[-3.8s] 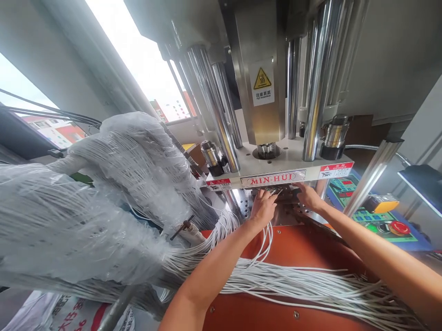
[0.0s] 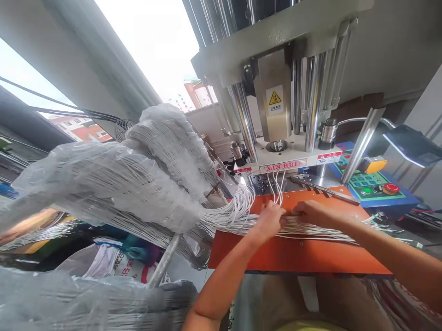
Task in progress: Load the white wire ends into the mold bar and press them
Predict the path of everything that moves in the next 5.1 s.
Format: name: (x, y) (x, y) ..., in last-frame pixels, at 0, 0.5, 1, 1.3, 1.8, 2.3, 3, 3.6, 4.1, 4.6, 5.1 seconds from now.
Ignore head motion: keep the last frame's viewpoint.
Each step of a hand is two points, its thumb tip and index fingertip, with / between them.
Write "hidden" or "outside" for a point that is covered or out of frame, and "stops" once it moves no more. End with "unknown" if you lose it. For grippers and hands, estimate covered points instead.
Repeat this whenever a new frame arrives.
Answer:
metal mold bar: (325, 191) (325, 191) (325, 191) (325, 191) (325, 191) (325, 191) (325, 191) (314, 186) (318, 196) stops
small bunch of white wires: (289, 215) (289, 214) (295, 212) (298, 221) (299, 230) (298, 230) (317, 252) (294, 250) (291, 249) (295, 243) (295, 239)
left hand: (286, 219)/(287, 218) (287, 215)/(285, 220) (279, 210)/(281, 219) (278, 224)/(280, 231) (279, 241)/(282, 245) (327, 227)/(327, 225) (338, 225)/(336, 225) (307, 207)/(304, 209) (307, 207)/(305, 215) (324, 209)/(315, 213) (326, 209)/(317, 214)
right hand: (301, 219)/(297, 221) (296, 214)/(290, 213) (316, 220)/(316, 224) (318, 212)/(321, 218) (327, 216)/(329, 220) unknown

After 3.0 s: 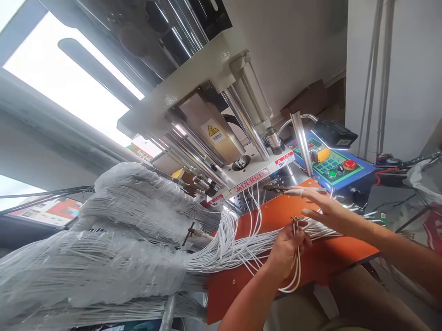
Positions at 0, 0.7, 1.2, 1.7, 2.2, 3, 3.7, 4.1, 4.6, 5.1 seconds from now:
metal mold bar: (285, 189) (288, 188) (291, 199) stops
small bunch of white wires: (296, 268) (280, 271) (277, 272) (279, 262) (280, 256) (281, 254) (282, 254) (279, 251) stops
left hand: (305, 231)/(308, 229) (280, 218)/(281, 219) (280, 218)/(282, 226) (294, 216)/(290, 221) (298, 212)/(295, 219) (296, 211)/(295, 217) (288, 206)/(286, 205) (280, 201)/(279, 201) (288, 206)/(290, 212) (291, 207)/(290, 213)
right hand: (302, 214)/(288, 197) (313, 187)/(306, 188) (298, 209)/(297, 208) (301, 212)/(296, 209) (299, 210)/(295, 208) (300, 209)/(291, 205) (291, 213)/(289, 205) (291, 213)/(288, 204) (292, 212)/(292, 206) (293, 212)/(292, 206)

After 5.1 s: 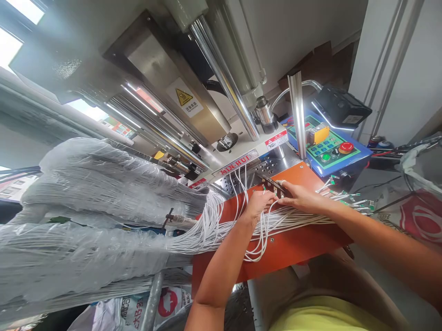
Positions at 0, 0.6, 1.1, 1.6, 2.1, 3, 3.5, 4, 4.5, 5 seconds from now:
metal mold bar: (280, 188) (275, 190) (276, 190) (276, 187) (278, 186) (281, 180) (282, 179) (281, 180) (280, 184) (283, 184)
left hand: (278, 195)/(276, 201) (276, 196)/(273, 198) (260, 192)/(262, 192) (259, 187)/(259, 184) (264, 190)/(266, 193) (269, 193)/(272, 190) (269, 193)/(269, 190) (269, 191)/(270, 191) (262, 193)/(262, 191) (272, 199)/(271, 202)

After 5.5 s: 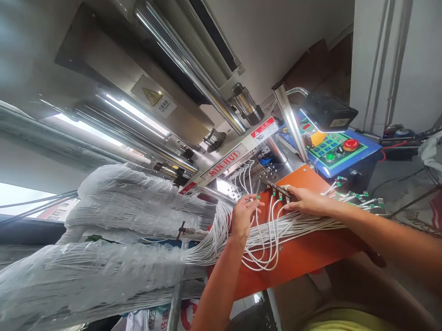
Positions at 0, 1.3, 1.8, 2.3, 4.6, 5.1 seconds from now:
metal mold bar: (282, 191) (262, 201) (223, 226) stops
small bunch of white wires: (244, 181) (244, 181) (244, 181) (249, 198) (253, 195) (233, 213)
small bunch of white wires: (271, 244) (269, 250) (253, 247) stops
left hand: (259, 199)/(257, 197) (269, 195)/(269, 196) (252, 191)/(250, 190) (244, 180)/(245, 185) (243, 176)/(248, 178) (217, 197)/(222, 200)
right hand: (285, 207)/(281, 196) (286, 211)/(283, 197) (260, 184)/(261, 176) (234, 168)/(236, 168) unknown

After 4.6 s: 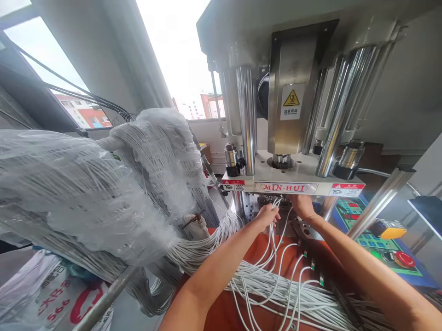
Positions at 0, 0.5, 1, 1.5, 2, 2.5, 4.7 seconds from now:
metal mold bar: hidden (314, 223) (353, 252) (332, 250) (337, 256) hidden hidden
metal mold bar: (325, 271) (325, 271) (325, 271) (349, 283) (332, 264) (330, 239) (298, 201)
small bunch of white wires: (272, 232) (256, 239) (229, 227) hidden hidden hidden hidden
small bunch of white wires: (289, 294) (289, 294) (289, 294) (295, 315) (291, 313) (302, 302) (277, 240)
left hand: (279, 208)/(281, 213) (257, 213)/(256, 218) (235, 206)/(226, 212) (305, 248)/(317, 245) (303, 250)/(310, 246) (302, 239)/(308, 231) (282, 202)/(289, 202)

